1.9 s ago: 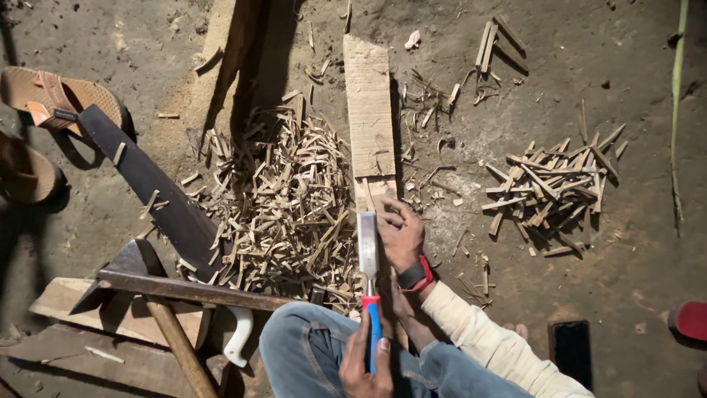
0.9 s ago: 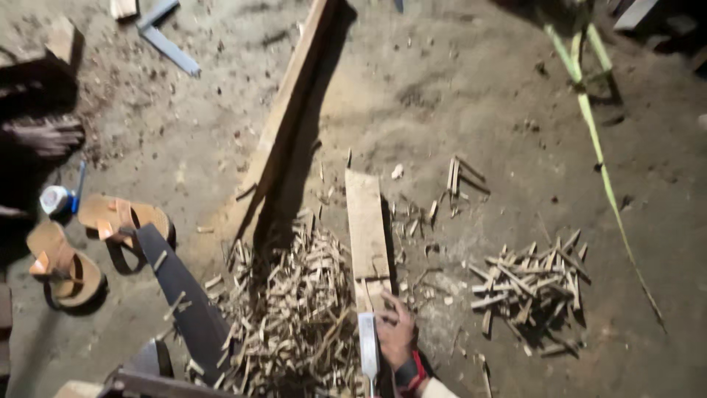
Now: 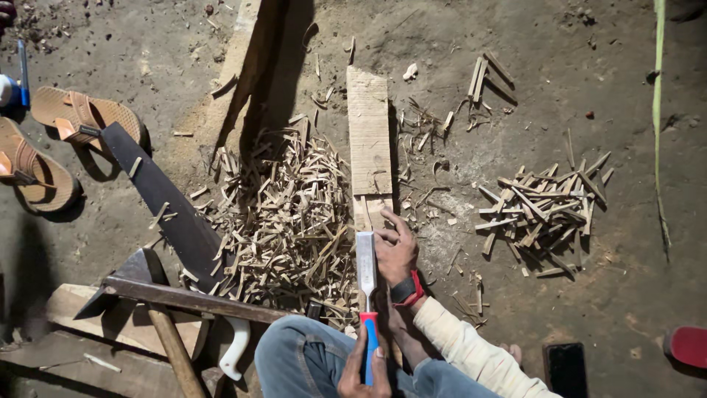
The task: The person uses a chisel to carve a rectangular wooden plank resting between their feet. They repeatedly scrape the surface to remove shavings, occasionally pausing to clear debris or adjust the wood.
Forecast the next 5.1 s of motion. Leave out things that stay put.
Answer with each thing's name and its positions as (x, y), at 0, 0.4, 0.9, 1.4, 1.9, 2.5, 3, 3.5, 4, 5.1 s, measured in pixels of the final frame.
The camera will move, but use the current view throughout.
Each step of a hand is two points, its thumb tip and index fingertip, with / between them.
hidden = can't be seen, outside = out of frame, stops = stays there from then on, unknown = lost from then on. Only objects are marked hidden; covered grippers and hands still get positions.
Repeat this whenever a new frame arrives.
chisel with blue and red handle: (368, 304) (364, 260) (366, 299) (365, 266) (365, 256) (363, 256) (365, 281) (369, 288) (369, 288) (309, 271)
small wooden peg: (366, 213) (366, 210) (364, 213) (366, 212) (366, 207) (370, 206) (367, 207) (367, 209) (368, 210) (370, 231)
left hand: (376, 351)/(360, 329) (369, 302)/(358, 281) (373, 345)/(359, 320) (372, 307)/(360, 287) (371, 288)/(359, 271) (367, 291)/(355, 271) (367, 322)/(357, 298) (375, 331)/(364, 307) (375, 329)/(365, 306) (324, 319)/(310, 295)
right hand: (372, 234)/(384, 211) (371, 232)/(385, 208) (366, 233)/(384, 205) (368, 234)/(386, 204) (369, 226)/(386, 197) (370, 225)/(383, 201) (374, 231)/(376, 221) (376, 231)/(374, 221) (376, 232)/(374, 223) (377, 228)/(374, 216)

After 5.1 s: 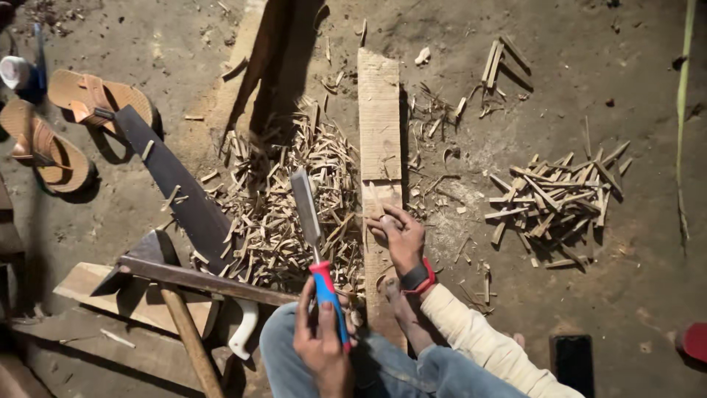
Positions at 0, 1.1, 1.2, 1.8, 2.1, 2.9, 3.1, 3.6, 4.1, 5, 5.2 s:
chisel with blue and red handle: (317, 256) (372, 277) (372, 273) (372, 267) (369, 240) (366, 240) (346, 258) (366, 262) (368, 266) (368, 252) (365, 236)
small wooden peg: (378, 219) (376, 198) (374, 196) (375, 196) (375, 196) (373, 194) (379, 199) (375, 198) (372, 194) stops
left hand: (331, 304)/(317, 280) (376, 316)/(367, 295) (375, 315)/(366, 295) (373, 310)/(365, 291) (368, 273)/(361, 255) (364, 274)/(359, 256) (351, 296)/(342, 277) (368, 304)/(358, 281) (371, 302)/(362, 280) (371, 285)/(364, 265) (361, 269)/(355, 254)
right hand: (385, 216)/(383, 205) (377, 219)/(373, 215) (377, 220)/(374, 215) (374, 222)/(373, 216) (379, 212)/(379, 207) (380, 211)/(378, 202) (389, 215)/(382, 203) (380, 216)/(381, 206) (380, 217)/(380, 207) (379, 218)/(380, 209) (381, 212)/(382, 203)

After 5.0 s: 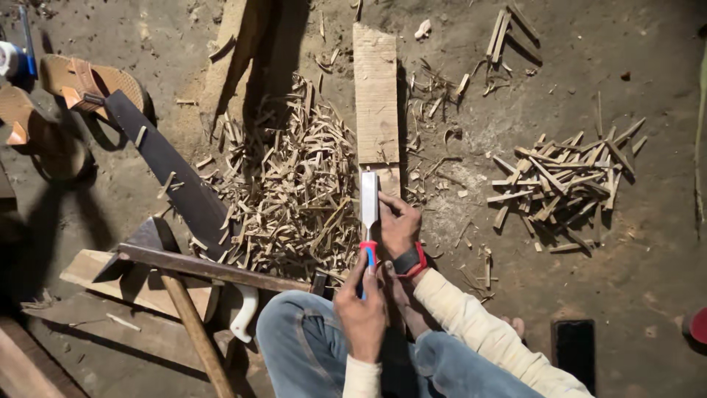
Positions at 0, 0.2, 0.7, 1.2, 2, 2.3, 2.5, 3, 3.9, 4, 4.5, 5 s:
chisel with blue and red handle: (368, 237) (364, 220) (351, 241) (368, 246) (372, 245) (372, 245) (370, 237) (354, 214) (362, 262) (361, 262) (361, 269) (360, 277)
small wooden peg: (370, 172) (371, 175) (375, 181) (375, 178) (373, 176) (372, 178) (373, 177) (376, 174) (499, 158) (534, 163) hidden hidden
bunch of short wooden sticks: (507, 34) (507, 34) (507, 34) (507, 34) (507, 34) (507, 34) (507, 34) (507, 34) (507, 34) (507, 34) (507, 34) (493, 48)
left hand: (371, 270)/(364, 250) (361, 254)/(355, 239) (354, 281)/(348, 261) (372, 287)/(363, 265) (374, 276)/(368, 258) (373, 274)/(367, 255) (372, 275)/(365, 257) (359, 249)/(348, 230) (380, 297)/(354, 275) (381, 298)/(355, 277) (380, 301)/(351, 280) (382, 305)/(355, 283)
right hand: (381, 201)/(381, 192) (382, 196)/(383, 187) (384, 201)/(384, 189) (385, 201)/(387, 188) (384, 202)/(385, 194) (383, 202)/(384, 194) (382, 201)/(383, 196) (378, 177)/(377, 171) (509, 180)/(509, 174) (532, 200)/(540, 190) (503, 59)/(522, 35) (476, 44)/(501, 13)

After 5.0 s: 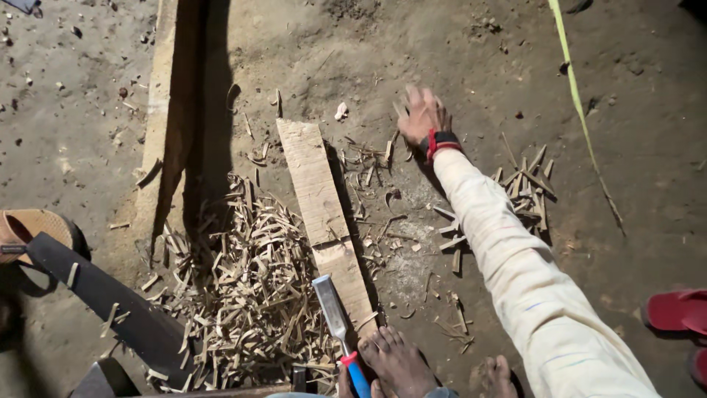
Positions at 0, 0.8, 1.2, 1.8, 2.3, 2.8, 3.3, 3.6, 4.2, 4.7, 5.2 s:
chisel with blue and red handle: (345, 348) (347, 342) (348, 341) (350, 339) (352, 339) (354, 338) (355, 337) (354, 337) (344, 348) (356, 355) (358, 353)
bunch of short wooden sticks: (407, 108) (395, 214) (383, 222) stops
small wooden peg: hidden hidden (408, 213) (408, 213) (408, 222) (357, 254) (344, 253) (346, 251) (340, 253) stops
left hand: (374, 372)/(340, 357) (375, 376)/(340, 359) (377, 375)/(342, 360) (380, 374)/(344, 357) (382, 372)/(345, 357) (384, 372)/(347, 357) (385, 372)/(348, 355) (384, 370)/(347, 354) (371, 392)/(341, 370) outside/(354, 381) outside/(356, 378)
right hand: (393, 106)/(406, 78) (410, 205)/(406, 190) (417, 204)/(419, 190) (403, 215)/(411, 185) (415, 211)/(420, 195) (379, 261)/(376, 245) (362, 263)/(361, 244) (361, 261)/(357, 249) (352, 269)/(351, 254) (349, 271)/(356, 247) (347, 272)/(358, 248)

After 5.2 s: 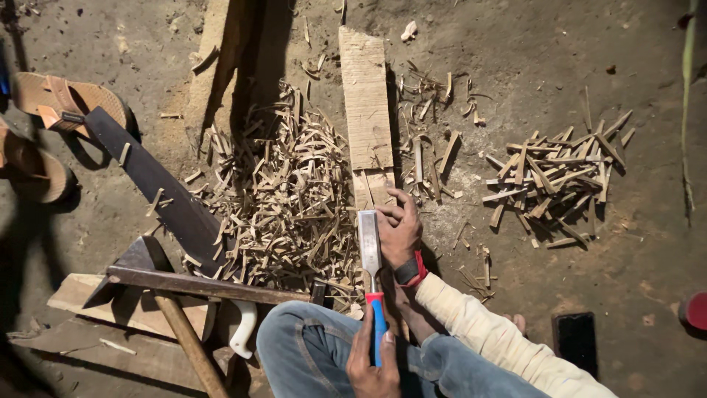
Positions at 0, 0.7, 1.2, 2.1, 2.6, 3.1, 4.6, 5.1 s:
chisel with blue and red handle: (373, 286) (371, 286) (363, 284) (362, 270) (361, 264) (354, 233) (365, 271) (362, 228)
left hand: (386, 334)/(367, 308) (385, 333)/(367, 306) (375, 330)/(357, 306) (372, 313)/(358, 289) (369, 305)/(356, 283) (357, 265)/(345, 246) (369, 309)/(358, 286) (364, 264)/(356, 246)
right hand: (375, 211)/(391, 191) (376, 211)/(389, 191) (368, 210)/(386, 189) (368, 210)/(385, 188) (365, 209)/(384, 189) (366, 198)/(381, 178) (372, 213)/(378, 195) (374, 201)/(379, 191)

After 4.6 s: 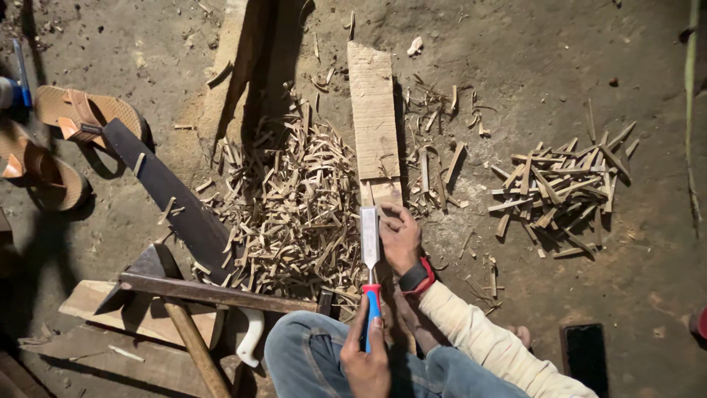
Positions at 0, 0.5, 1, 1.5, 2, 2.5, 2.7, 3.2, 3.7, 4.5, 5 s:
chisel with blue and red handle: (371, 280) (368, 237) (360, 258) (372, 272) (368, 242) (369, 262) (366, 256) (367, 259) (339, 269) (371, 285) (376, 282)
small wooden peg: (368, 196) (373, 189) (376, 192) (372, 191) (370, 191) (368, 190) (368, 187) (367, 190) (367, 200) (505, 177) (505, 177)
short thick wooden stick: (454, 163) (454, 163) (454, 163) (454, 163) (454, 163) (454, 163) (454, 163) (454, 163) (454, 163) (454, 163) (446, 177)
left hand: (375, 318)/(365, 295) (371, 273)/(363, 255) (370, 301)/(357, 277) (377, 310)/(366, 288) (374, 282)/(364, 262) (373, 291)/(363, 270) (371, 296)/(361, 276) (371, 289)/(358, 267) (359, 311)/(335, 287) (391, 324)/(362, 297) (396, 322)/(367, 295)
right hand: (378, 222)/(384, 205) (379, 211)/(385, 201) (382, 211)/(380, 198) (382, 217)/(378, 207) (379, 216)/(379, 207) (376, 220)/(378, 212) (375, 218)/(376, 211) (372, 220)/(374, 212) (380, 218)/(374, 208) (465, 201)/(477, 186) (450, 188)/(448, 182)

